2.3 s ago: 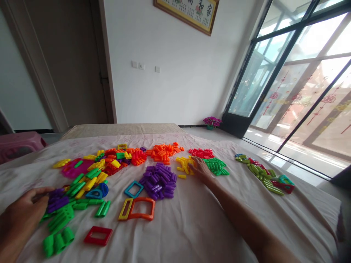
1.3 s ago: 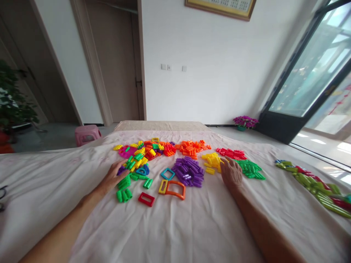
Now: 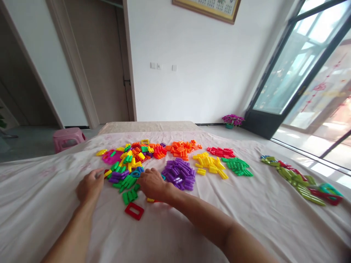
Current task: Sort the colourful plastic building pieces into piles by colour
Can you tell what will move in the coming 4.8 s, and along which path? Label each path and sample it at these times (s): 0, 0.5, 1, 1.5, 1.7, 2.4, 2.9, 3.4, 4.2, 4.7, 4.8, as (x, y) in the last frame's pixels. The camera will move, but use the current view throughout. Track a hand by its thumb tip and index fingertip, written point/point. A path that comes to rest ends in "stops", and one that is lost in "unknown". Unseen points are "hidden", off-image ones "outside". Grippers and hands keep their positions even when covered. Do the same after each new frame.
green tube block: (184, 164) (211, 150) hidden hidden hidden hidden hidden hidden hidden hidden hidden
small green tube block: hidden (141, 179) (141, 179) (141, 179) (140, 182) (225, 146) (231, 160) (239, 178) stops
right hand: (141, 188)/(142, 187) (210, 151)/(210, 147) (207, 151)/(204, 148) (145, 183)/(145, 179) (143, 184)/(144, 180) (222, 145)/(220, 146) (184, 144)/(184, 142) (146, 179)/(137, 173) (143, 180)/(140, 177) (162, 155)/(162, 157) (175, 147)/(175, 149)

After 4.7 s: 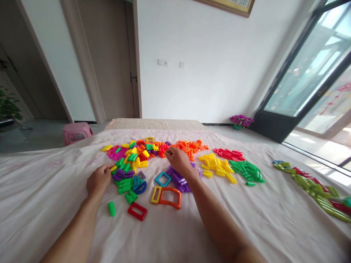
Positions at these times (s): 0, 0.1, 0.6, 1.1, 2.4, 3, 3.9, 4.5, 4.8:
green ribbed block: hidden hidden hidden (132, 195) (131, 189) (187, 140) hidden hidden hidden
right hand: (168, 154)/(167, 156) (182, 147)/(181, 148) (246, 155)/(248, 150) (161, 164)/(156, 161) (135, 192)/(135, 187) (190, 143)/(187, 146) (156, 165)/(153, 161) (124, 203)/(123, 192) (128, 196)/(126, 182)

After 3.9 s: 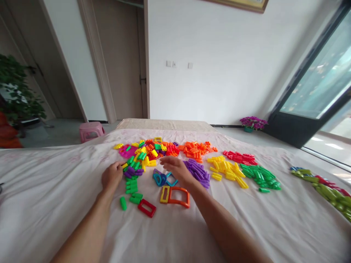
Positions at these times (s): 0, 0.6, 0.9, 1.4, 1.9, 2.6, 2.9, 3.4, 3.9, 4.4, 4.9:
green ribbed blocks: hidden hidden hidden hidden hidden (139, 187) (139, 187) (139, 187) (137, 189) (188, 164) (254, 167)
right hand: (165, 165)/(162, 160) (135, 199)/(134, 189) (138, 193)/(136, 180) (133, 200)/(129, 194) (143, 188)/(139, 189) (200, 153)/(198, 150) (240, 159)/(236, 155) (183, 167)/(177, 164) (137, 195)/(138, 187) (189, 168)/(185, 164) (250, 165)/(251, 162)

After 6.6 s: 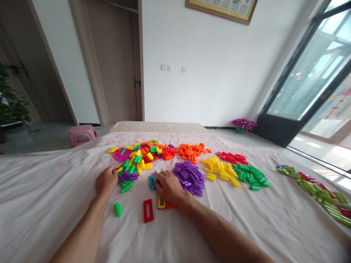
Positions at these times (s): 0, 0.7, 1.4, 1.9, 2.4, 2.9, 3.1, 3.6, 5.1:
purple ribbed block: hidden hidden hidden hidden (133, 177) (133, 177) (133, 177) (133, 177) (162, 167)
left hand: (115, 169)/(120, 167) (115, 170)/(119, 167) (115, 170)/(119, 167) (115, 170)/(120, 167) (115, 170)/(119, 167) (115, 170)/(119, 167) (115, 169)/(120, 166) (130, 165)/(131, 161) (129, 168)/(133, 164)
right hand: (157, 183)/(157, 184) (157, 184)/(155, 184) (158, 183)/(155, 184) (158, 184)/(155, 184) (162, 176)/(157, 178) (159, 188)/(154, 187) (159, 183)/(154, 183) (156, 181)/(151, 177) (162, 171)/(164, 168)

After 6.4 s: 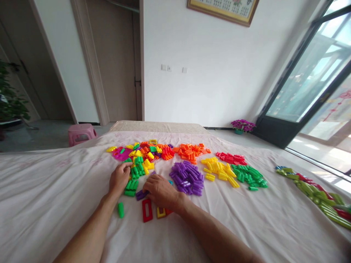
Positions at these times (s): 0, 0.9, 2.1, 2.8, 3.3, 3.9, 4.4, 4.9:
purple double-tube block: (141, 195) (181, 167) hidden hidden hidden hidden hidden hidden
bunch of green blocks: (138, 170) (138, 170) (139, 171) (145, 174) (145, 172) (174, 157) (215, 149) (250, 163)
left hand: (128, 167)/(132, 164) (128, 168)/(132, 164) (141, 171)/(143, 165) (147, 175)/(148, 167) (148, 174)/(147, 166) (142, 166)/(141, 164) (143, 174)/(144, 167) (141, 173)/(143, 168)
right hand: (146, 196)/(144, 194) (186, 167)/(183, 162) (154, 187)/(150, 185) (154, 187)/(150, 184) (154, 179)/(153, 174) (173, 159)/(172, 156) (215, 149)/(216, 147) (238, 160)/(241, 158)

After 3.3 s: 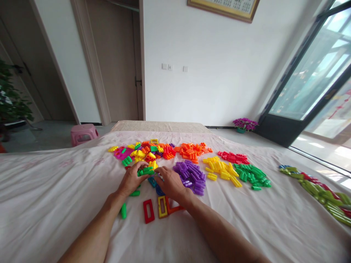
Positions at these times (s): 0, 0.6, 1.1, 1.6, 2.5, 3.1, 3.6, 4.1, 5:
bunch of green blocks: (146, 172) (175, 156) (217, 148) (253, 162) stops
green tube block: hidden hidden hidden hidden (149, 178) (208, 153) hidden hidden hidden
yellow tube block: hidden hidden hidden hidden hidden (154, 167) (154, 167) (159, 179) hidden
left hand: (149, 173)/(148, 166) (144, 166)/(143, 164) (144, 174)/(145, 167) (143, 172)/(144, 168) (146, 161)/(149, 159) (140, 170)/(141, 159) (147, 168)/(145, 157) (163, 183)/(160, 164) (129, 167)/(131, 165)
right hand: (155, 178)/(154, 173) (174, 158)/(173, 155) (217, 148)/(217, 147) (241, 160)/(244, 157) (149, 185)/(149, 176) (211, 154)/(210, 151) (210, 154)/(208, 152) (165, 176)/(160, 176) (176, 165)/(172, 162)

